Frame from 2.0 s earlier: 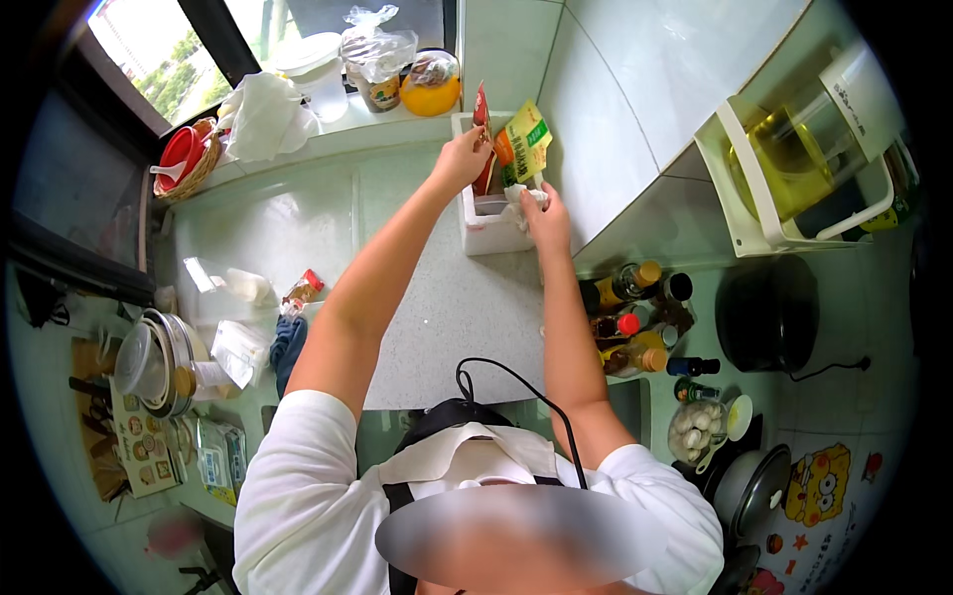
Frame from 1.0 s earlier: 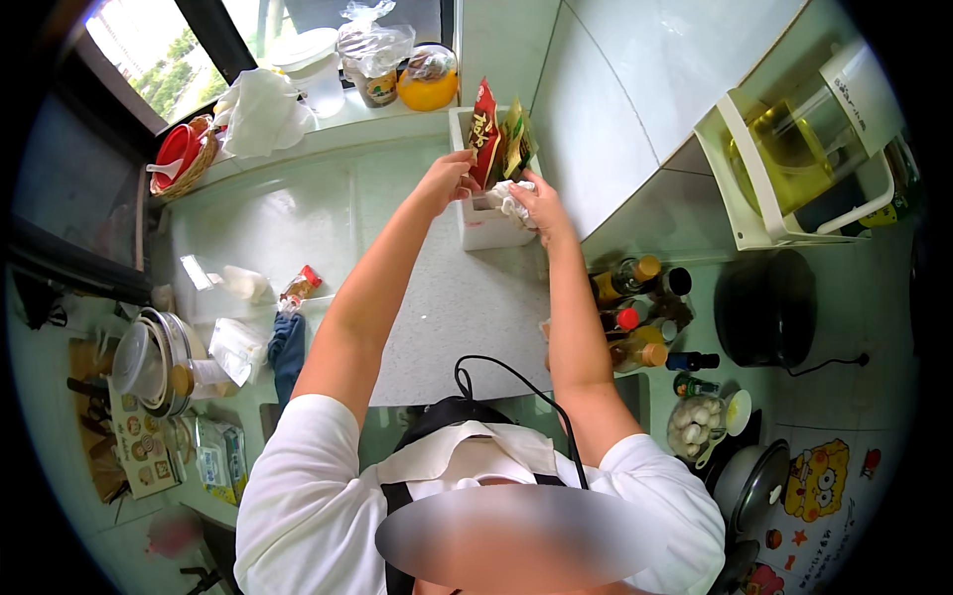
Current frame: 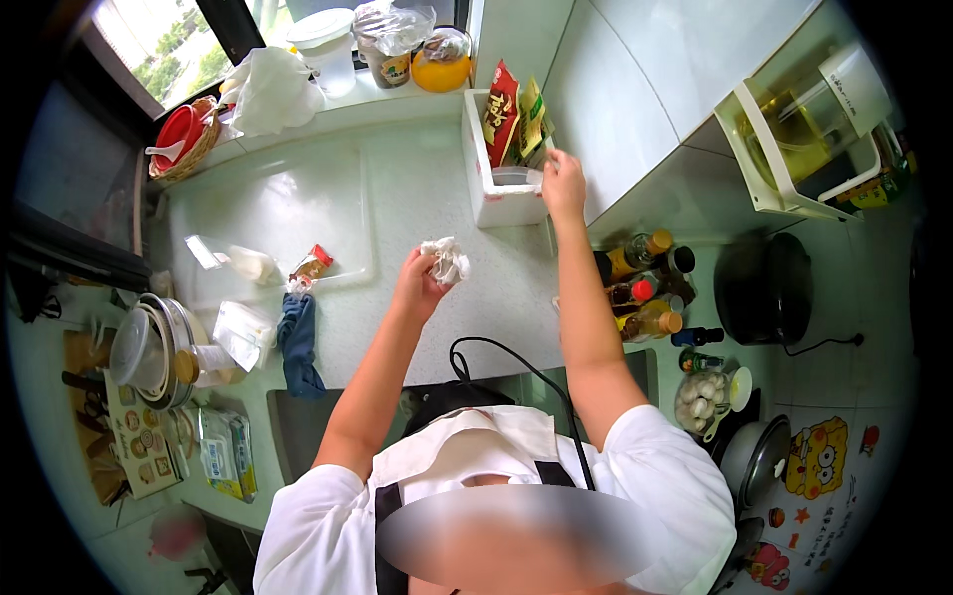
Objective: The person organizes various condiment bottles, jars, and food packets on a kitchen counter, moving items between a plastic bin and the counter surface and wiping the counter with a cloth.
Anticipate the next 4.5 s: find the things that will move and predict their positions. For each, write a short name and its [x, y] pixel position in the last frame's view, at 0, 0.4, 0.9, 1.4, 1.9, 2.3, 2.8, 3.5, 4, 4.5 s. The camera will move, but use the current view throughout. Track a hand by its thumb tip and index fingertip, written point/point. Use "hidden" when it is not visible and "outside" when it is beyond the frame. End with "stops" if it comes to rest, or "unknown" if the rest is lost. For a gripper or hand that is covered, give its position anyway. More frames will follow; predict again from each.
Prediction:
green cumin packet: hidden hidden hidden hidden [559, 100] [488, 199] [445, 239] [448, 279] [461, 267] [461, 267]
white black-pepper packet: hidden hidden hidden hidden [575, 68] [496, 163] [435, 225] [430, 266] [421, 211] [421, 211]
crumpled white wipe: [445, 262] [431, 282] [432, 292] [424, 296] [419, 298] [405, 303] [397, 310] [394, 305] [388, 307] [391, 316]
left hand: [434, 256]/[438, 242] [420, 278]/[423, 263] [421, 287]/[427, 273] [413, 294]/[417, 279] [407, 296]/[412, 281] [393, 298]/[399, 283] [387, 307]/[391, 292] [384, 302]/[390, 281] [378, 309]/[383, 286] [382, 315]/[384, 295]
right hand: [548, 161]/[547, 151] [538, 154]/[533, 146] [515, 165]/[515, 148] [520, 168]/[521, 165] [570, 128]/[574, 114] [526, 218]/[561, 175] [487, 252]/[523, 196] [493, 271]/[500, 235] [507, 127]/[540, 126] [525, 133]/[529, 122]

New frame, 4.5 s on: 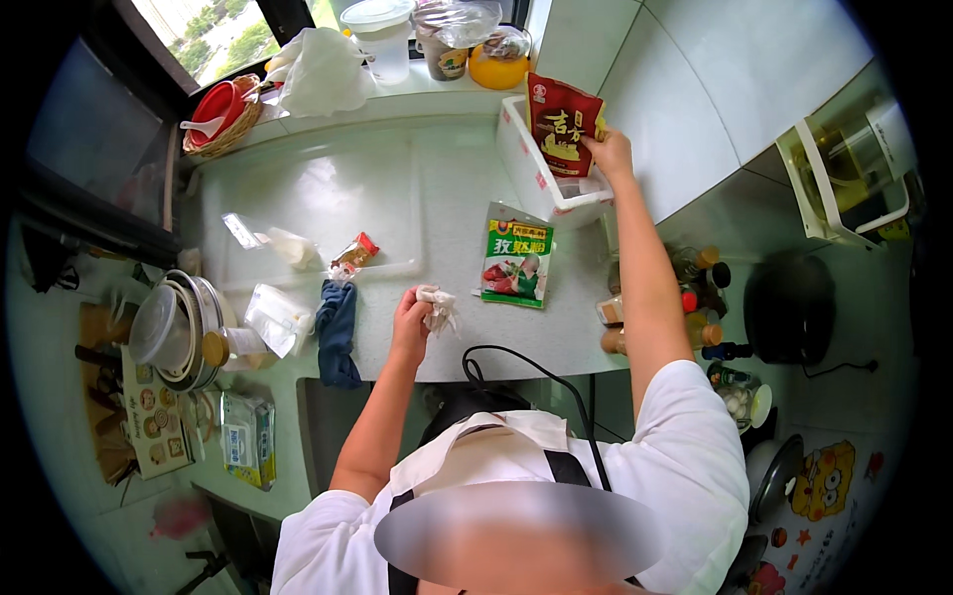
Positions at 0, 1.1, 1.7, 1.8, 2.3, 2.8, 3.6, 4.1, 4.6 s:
white plastic bin: [551, 181] [551, 160] [568, 177] [567, 178] [569, 182] [568, 180] [560, 171] [558, 173] [551, 166]
dark red seasoning packet: [561, 126] [552, 138] [566, 141] [566, 141] [568, 137] [565, 145] [563, 134] [566, 134] [550, 116]
yellow-green seasoning packet: [599, 126] [543, 106] [569, 94] [562, 88] [578, 91] [557, 114] [566, 99] [563, 77] [563, 77]
left hand: [428, 308]/[432, 288] [557, 219]/[568, 196] [535, 209]/[554, 194] [536, 209]/[554, 194] [532, 214]/[552, 192] stops
right hand: [582, 138]/[586, 127] [575, 144]/[573, 132] [589, 85]/[591, 77] [571, 91]/[573, 84] [595, 110]/[594, 104] [573, 124]/[565, 114] [579, 138]/[570, 119] [549, 166]/[551, 166] [550, 145]/[552, 145]

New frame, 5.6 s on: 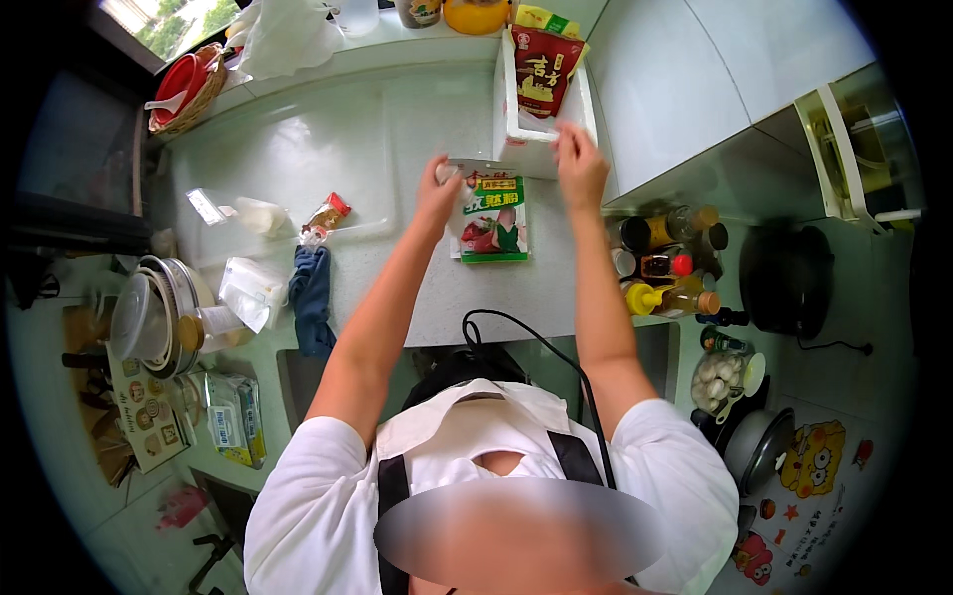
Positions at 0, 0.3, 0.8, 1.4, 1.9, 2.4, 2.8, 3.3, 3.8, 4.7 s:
green cumin packet: [493, 219] [495, 217] [493, 233] [585, 68] [579, 61] [579, 66] [576, 65] [574, 64] [569, 66] [554, 81]
white black-pepper packet: [484, 173] [482, 175] [484, 189] [605, 32] [594, 20] [593, 21] [594, 16] [592, 17] [589, 19] [558, 35]
crumpled white wipe: [445, 174] [447, 209] [454, 215] [522, 64] [539, 87] [536, 96] [533, 104] [525, 101] [535, 106] [519, 101]
left hand: [458, 175]/[446, 155] [458, 208]/[455, 199] [458, 219]/[457, 210] [534, 61]/[524, 40] [551, 76]/[542, 45] [543, 94]/[522, 48] [548, 93]/[524, 58] [532, 88]/[522, 65] [548, 91]/[540, 74] [530, 95]/[528, 82]
right hand: [561, 133]/[557, 126] [520, 199]/[531, 191] [515, 214]/[520, 214] [604, 73]/[602, 78] [590, 69]/[591, 73] [589, 91]/[596, 87] [587, 90]/[591, 91] [586, 88]/[592, 92] [585, 91]/[589, 95] [569, 108]/[572, 95]

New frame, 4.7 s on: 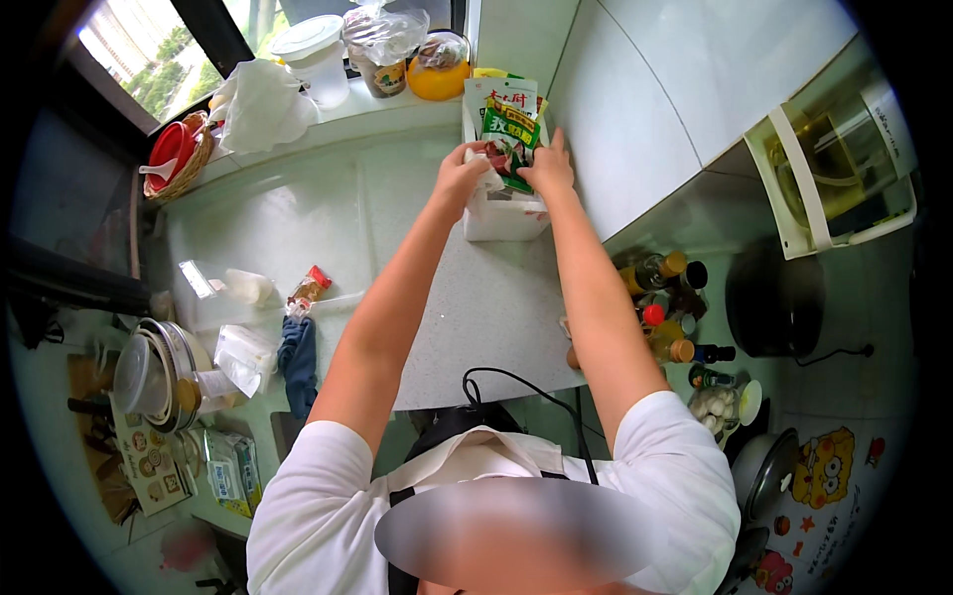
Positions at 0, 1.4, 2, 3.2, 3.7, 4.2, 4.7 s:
crumpled white wipe: [479, 167] hidden hidden hidden [419, 311] [400, 328] [347, 371]
left hand: [488, 160]/[488, 145] [481, 234]/[497, 201] [476, 238]/[492, 202] [458, 257]/[462, 213] [420, 316]/[413, 274] [403, 331]/[391, 292] [345, 363]/[337, 339]
right hand: [533, 165]/[536, 151] [502, 164]/[490, 156] [530, 143]/[524, 141] [536, 130]/[539, 122] [543, 135]/[546, 129] [542, 128]/[542, 119] [450, 220]/[445, 204]

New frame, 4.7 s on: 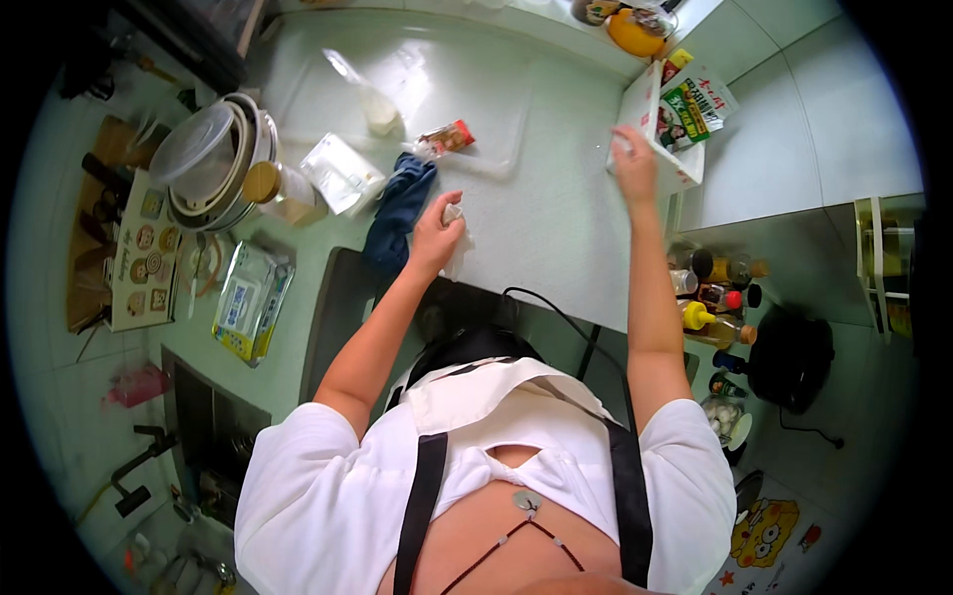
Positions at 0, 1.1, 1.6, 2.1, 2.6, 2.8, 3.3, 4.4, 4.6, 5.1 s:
crumpled white wipe: [454, 231] [349, 277] [410, 258] [465, 246] [485, 241] [497, 244] [501, 245] [383, 279] [366, 285] [347, 283]
left hand: [458, 221]/[458, 195] [341, 262]/[343, 242] [412, 225]/[415, 215] [474, 214]/[475, 203] [496, 213]/[496, 203] [507, 217]/[507, 208] [509, 217]/[510, 208] [375, 247]/[373, 239] [353, 253]/[351, 244] [334, 250]/[333, 242]
right hand: [615, 143]/[616, 129] [418, 184]/[415, 173] [595, 186]/[606, 184] [660, 145]/[653, 173] [671, 144]/[674, 165] [669, 146]/[672, 162] [668, 160]/[671, 173] [461, 195]/[459, 183] [415, 192]/[417, 175] [367, 174]/[379, 142]

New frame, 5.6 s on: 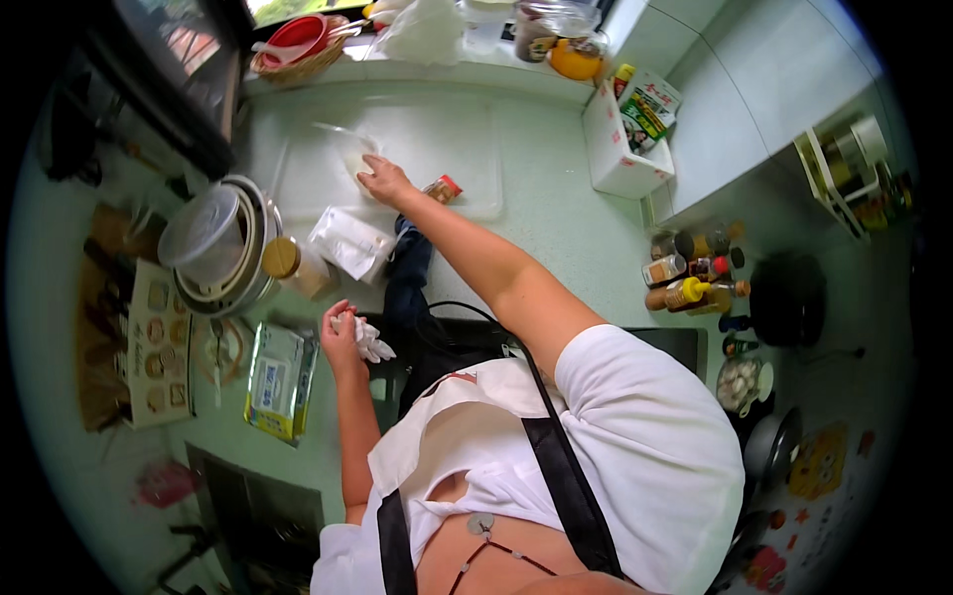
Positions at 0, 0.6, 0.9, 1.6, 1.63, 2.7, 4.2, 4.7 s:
crumpled white wipe: [368, 341] [447, 283] [508, 249] [554, 230] [553, 232] [496, 278] [408, 346] [396, 348]
clear bag of white powder: [359, 164] [531, 156] [612, 204] [668, 170] [667, 173] [632, 203] stops
left hand: [349, 312]/[344, 301] [442, 250]/[441, 238] [514, 218]/[513, 208] [562, 202]/[558, 193] [561, 203]/[557, 194] [499, 247]/[496, 237] [395, 316]/[391, 307] [383, 317]/[380, 307]
right hand: [355, 178]/[363, 158] [549, 170]/[546, 154] [630, 201]/[622, 193] [692, 169]/[681, 161] [690, 170]/[679, 163] [625, 207]/[609, 216] [447, 219]/[438, 203] [434, 202]/[432, 200]

